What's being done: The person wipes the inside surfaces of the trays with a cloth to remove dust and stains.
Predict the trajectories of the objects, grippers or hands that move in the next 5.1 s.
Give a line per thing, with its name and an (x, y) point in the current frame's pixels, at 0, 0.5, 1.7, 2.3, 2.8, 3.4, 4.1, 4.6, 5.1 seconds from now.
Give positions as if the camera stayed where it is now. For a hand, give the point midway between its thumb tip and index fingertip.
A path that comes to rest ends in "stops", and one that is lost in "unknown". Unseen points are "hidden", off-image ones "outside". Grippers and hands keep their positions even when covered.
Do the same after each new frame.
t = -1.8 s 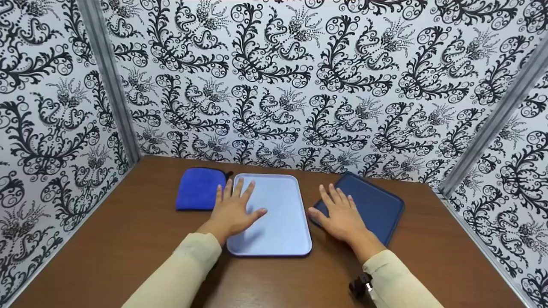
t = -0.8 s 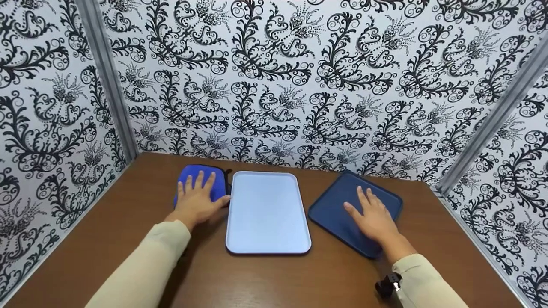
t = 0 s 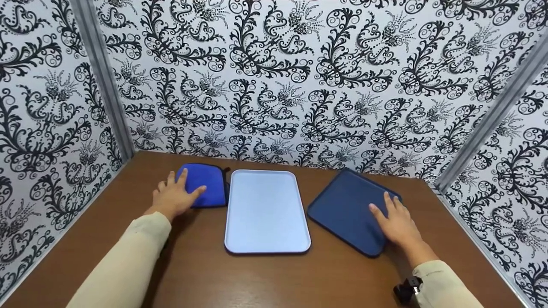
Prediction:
left hand: (196, 180) (187, 175) (178, 191) (178, 192) (180, 183) (188, 180) stops
right hand: (381, 201) (396, 204) (391, 222) (394, 222) (396, 221) (392, 220) stops

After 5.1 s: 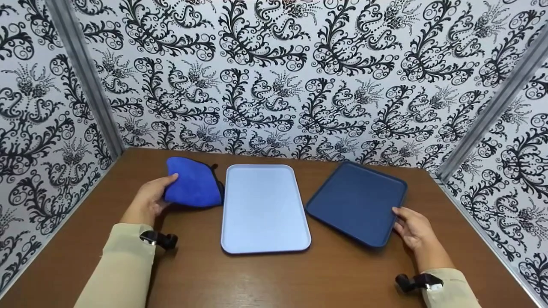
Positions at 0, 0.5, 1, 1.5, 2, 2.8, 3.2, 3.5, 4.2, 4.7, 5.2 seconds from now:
blue cloth with black trim: (193, 183) (191, 181) (194, 175) (207, 171) (244, 179) (295, 184) (312, 185) (305, 190) (313, 197) (320, 201) (330, 205)
dark blue tray: (356, 204) (356, 200) (347, 197) (339, 195) (334, 196) (339, 197) (338, 198) (340, 196) stops
left hand: (183, 177) (183, 172) (185, 163) (201, 159) (240, 168) (298, 176) (317, 193) (327, 202) (329, 221) (340, 224) (349, 229)
right hand: (395, 210) (394, 208) (384, 207) (375, 206) stops

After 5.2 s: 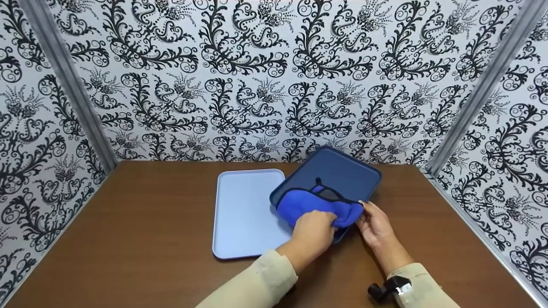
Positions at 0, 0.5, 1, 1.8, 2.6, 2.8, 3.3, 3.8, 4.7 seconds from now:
blue cloth with black trim: (318, 205) (325, 211) (324, 211) (300, 198) (292, 189) (293, 188) (302, 187) (317, 192) (332, 201)
left hand: (337, 228) (337, 237) (330, 237) (301, 220) (290, 208) (293, 207) (306, 206) (320, 212) (337, 222)

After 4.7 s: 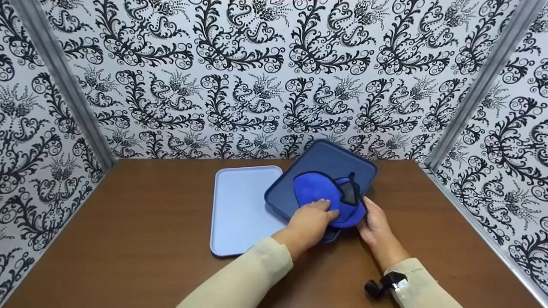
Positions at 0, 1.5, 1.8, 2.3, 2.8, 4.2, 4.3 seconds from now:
blue cloth with black trim: (330, 197) (303, 179) (301, 178) (303, 179) (311, 182) (320, 181) (318, 179)
left hand: (335, 218) (304, 198) (303, 196) (307, 195) (317, 199) (324, 199) (322, 197)

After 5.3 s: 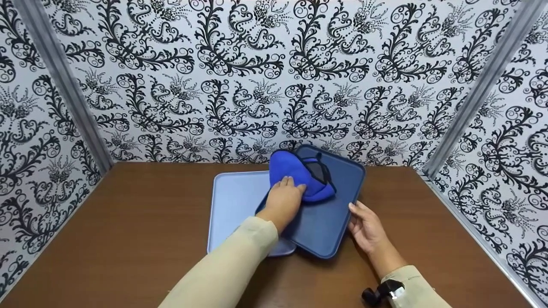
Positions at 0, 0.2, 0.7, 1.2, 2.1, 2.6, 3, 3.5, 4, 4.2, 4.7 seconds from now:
blue cloth with black trim: (301, 175) (301, 175) (304, 174) (311, 177) (336, 181) (326, 178) (316, 171) (303, 161) (299, 160) (300, 159) (307, 160)
dark blue tray: (312, 201) (312, 202) (310, 202) (309, 202) (306, 203) (303, 205) (303, 205) (303, 207) (302, 208) stops
left hand: (302, 192) (300, 190) (304, 193) (316, 196) (341, 198) (330, 195) (320, 187) (306, 176) (298, 173) (298, 175) (309, 176)
right hand: (349, 204) (349, 204) (348, 204) (346, 205) (347, 208) (343, 207) (343, 206) (342, 206) stops

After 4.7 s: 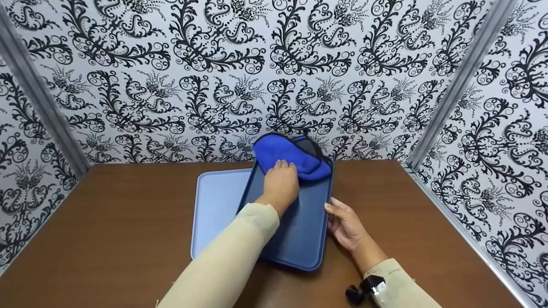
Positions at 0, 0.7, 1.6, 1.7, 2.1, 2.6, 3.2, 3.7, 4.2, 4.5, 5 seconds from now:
blue cloth with black trim: (291, 157) (307, 165) (301, 167) (298, 166) (290, 163) (286, 164) (294, 169) (303, 174) (308, 177) (306, 177) (295, 174)
left hand: (294, 173) (312, 182) (303, 182) (300, 181) (293, 180) (292, 181) (301, 185) (311, 191) (313, 195) (308, 196) (295, 192)

